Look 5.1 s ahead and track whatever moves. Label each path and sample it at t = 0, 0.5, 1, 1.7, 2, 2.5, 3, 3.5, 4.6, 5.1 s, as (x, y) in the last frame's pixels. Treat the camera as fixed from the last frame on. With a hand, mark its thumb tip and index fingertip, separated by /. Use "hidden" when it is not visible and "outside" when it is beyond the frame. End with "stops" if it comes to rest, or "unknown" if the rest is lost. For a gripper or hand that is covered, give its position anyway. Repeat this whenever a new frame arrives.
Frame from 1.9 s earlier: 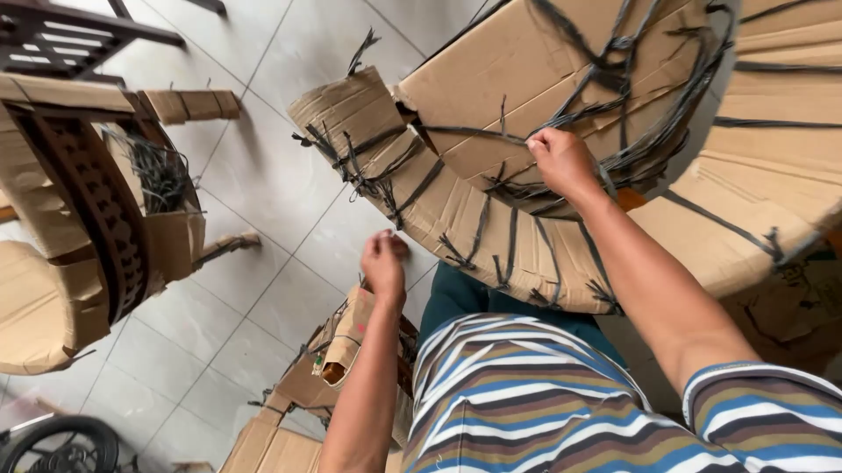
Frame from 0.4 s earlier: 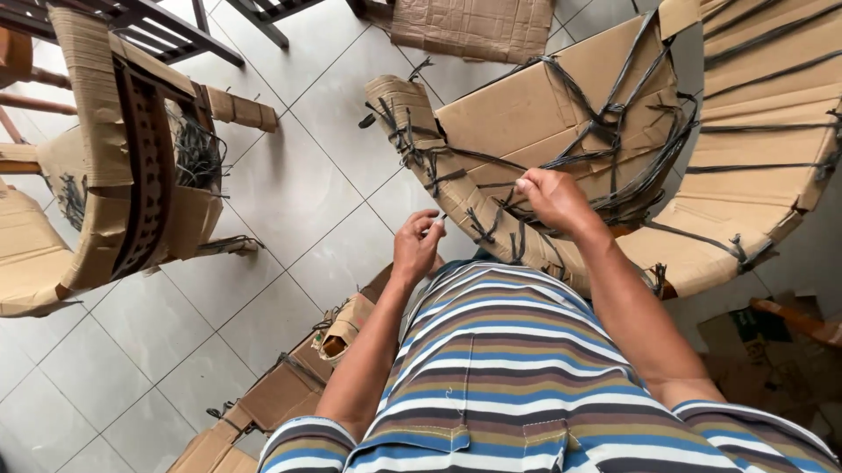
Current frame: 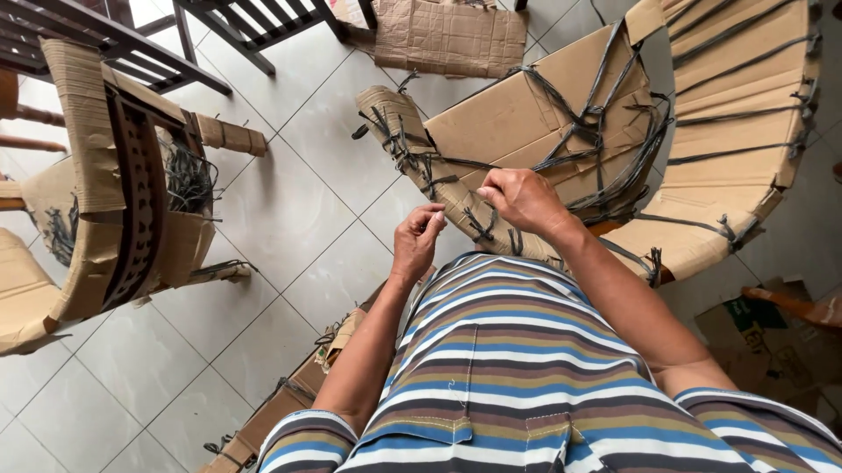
black plastic string: (463, 200) (454, 210) (457, 207) (459, 210) (456, 206) (449, 205) (456, 215) (454, 210) stops
left hand: (441, 213)/(446, 225) (461, 212)/(459, 207) (457, 212)/(459, 209) (453, 201)/(454, 211) (447, 195)/(454, 209) (440, 187)/(449, 199) (463, 229)/(452, 217) (454, 226)/(447, 232) (432, 217)/(436, 221) (430, 227)/(433, 231)
right hand: (484, 192)/(486, 195) (456, 213)/(463, 213) (458, 197)/(451, 191) (464, 205)/(465, 204) (465, 207)/(462, 201) (454, 213)/(462, 218) (459, 215)/(458, 223) (457, 199)/(453, 199) (462, 195)/(453, 183) (477, 181)/(471, 171)

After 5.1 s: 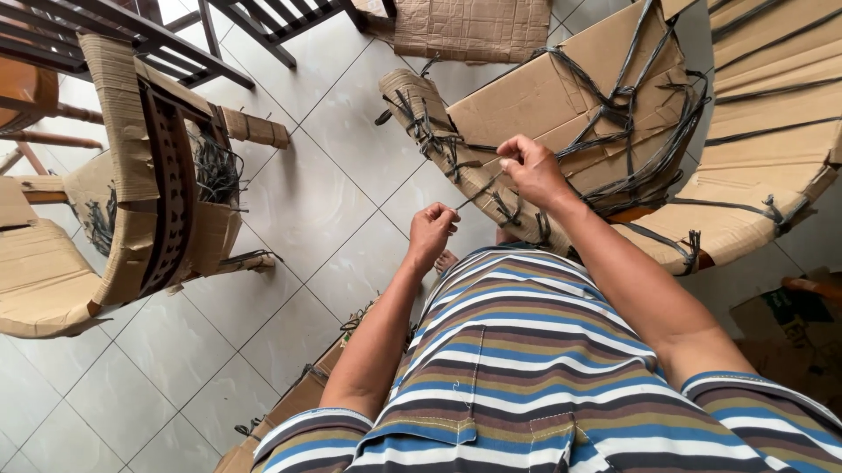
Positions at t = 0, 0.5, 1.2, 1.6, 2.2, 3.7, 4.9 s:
left hand: (454, 213)/(457, 217) (475, 179)/(479, 182) (484, 187)/(484, 185) (478, 181)/(477, 180) (477, 196)/(464, 167) (476, 194)/(469, 190) (467, 203)/(467, 205)
right hand: (503, 164)/(497, 154) (492, 173)/(489, 157) (493, 162)/(481, 160) (485, 182)/(480, 184) (481, 183)/(481, 179) (478, 187)/(475, 188) (494, 181)/(494, 179)

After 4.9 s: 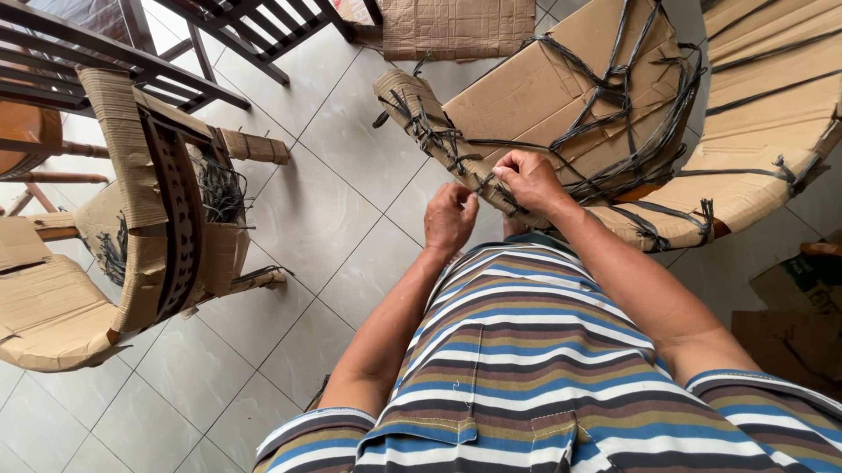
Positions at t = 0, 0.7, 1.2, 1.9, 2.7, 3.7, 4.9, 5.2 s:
black plastic string: hidden hidden hidden hidden hidden (595, 181) (660, 155) (641, 183)
left hand: (471, 197)/(471, 199) (469, 182)/(477, 176) (485, 185)/(480, 179) (481, 190)/(484, 183) (477, 229)/(476, 229) (492, 203)/(466, 212) (531, 182)/(489, 191) (618, 165)/(625, 166)
right hand: (495, 172)/(496, 170) (497, 172)/(496, 173) (497, 170)/(496, 172) (498, 164)/(498, 167) (565, 243)/(567, 224) (603, 179)/(598, 181) (672, 149)/(637, 148) (670, 200)/(640, 196)

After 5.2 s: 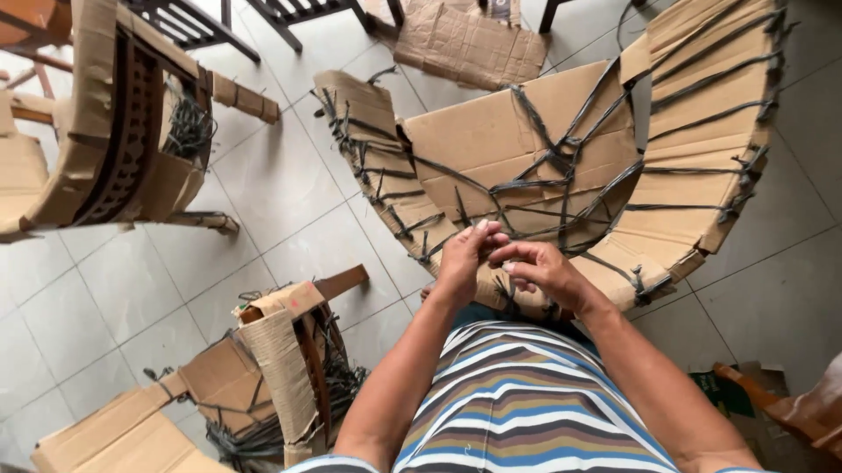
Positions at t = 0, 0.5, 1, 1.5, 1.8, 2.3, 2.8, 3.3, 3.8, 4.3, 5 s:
black plastic string: (497, 244) (499, 237) (515, 222) (483, 218) (489, 206) (568, 191) (494, 197) (450, 201) (447, 207) (430, 197) (418, 206)
left hand: (486, 222)/(496, 225) (417, 223)/(433, 223) (413, 219)/(428, 220) (479, 211)/(488, 214) (431, 199)/(447, 200) (373, 229)/(390, 236) (390, 248)/(396, 250) (409, 239)/(409, 239) (417, 246)/(417, 240) (371, 247)/(372, 255) (367, 235)/(370, 246)
right hand: (506, 267)/(489, 256) (570, 240)/(566, 249) (613, 211)/(615, 228) (493, 236)/(484, 220) (532, 208)/(526, 223) (586, 199)/(583, 207) (507, 198)/(505, 198) (450, 202)/(449, 204) (441, 205)/(442, 209) (477, 178)/(482, 189) (455, 200)/(458, 205)

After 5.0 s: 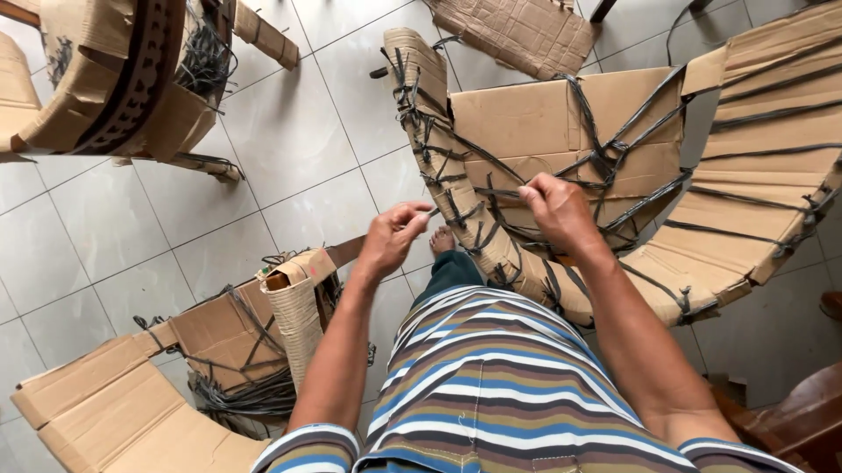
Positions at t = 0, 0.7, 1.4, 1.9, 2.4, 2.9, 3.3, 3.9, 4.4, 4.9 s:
black plastic string: (484, 193) (437, 195) (435, 193) (432, 195) (445, 194) (435, 189) (437, 195) (441, 198) stops
left hand: (427, 217)/(427, 228) (444, 204)/(444, 188) (429, 188)/(434, 184) (436, 195)/(439, 192) (444, 195)/(448, 193) (440, 189)/(445, 193) (436, 181)/(439, 194) (442, 175)/(439, 192) (448, 220)/(437, 202) (441, 211)/(433, 211)
right hand: (524, 193)/(523, 198) (436, 194)/(436, 198) (443, 240)/(438, 236) (442, 191)/(435, 187) (466, 189)/(457, 192) (444, 199)/(439, 177) (437, 201)/(443, 189) (443, 207)/(448, 212) (444, 204)/(440, 209) (446, 201)/(446, 202)

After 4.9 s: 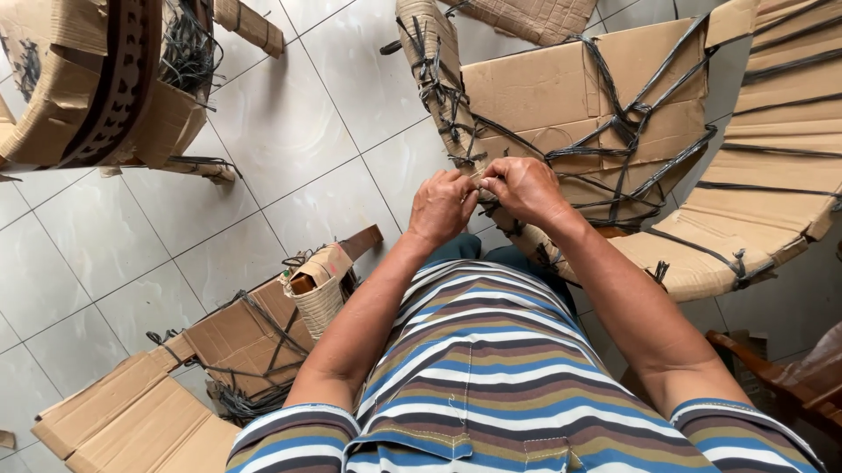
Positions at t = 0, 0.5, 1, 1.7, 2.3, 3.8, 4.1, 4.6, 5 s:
black plastic string: (476, 185) (478, 186) (494, 176) (494, 171) (477, 176) (479, 167) (474, 164) (476, 176) (478, 180)
left hand: (478, 192)/(469, 194) (463, 193)/(465, 207) (469, 178)/(470, 194) (490, 182)/(492, 176) (480, 167)/(480, 172) (481, 183)/(469, 150) (476, 184)/(470, 149) (471, 183)/(474, 157) (473, 178)/(472, 181)
right hand: (484, 181)/(484, 183) (495, 178)/(495, 176) (517, 167)/(521, 170) (508, 147)/(493, 143) (482, 187)/(481, 176) (485, 172)/(482, 170) (486, 175)/(479, 172) (484, 180)/(479, 178) (481, 179)/(476, 183)

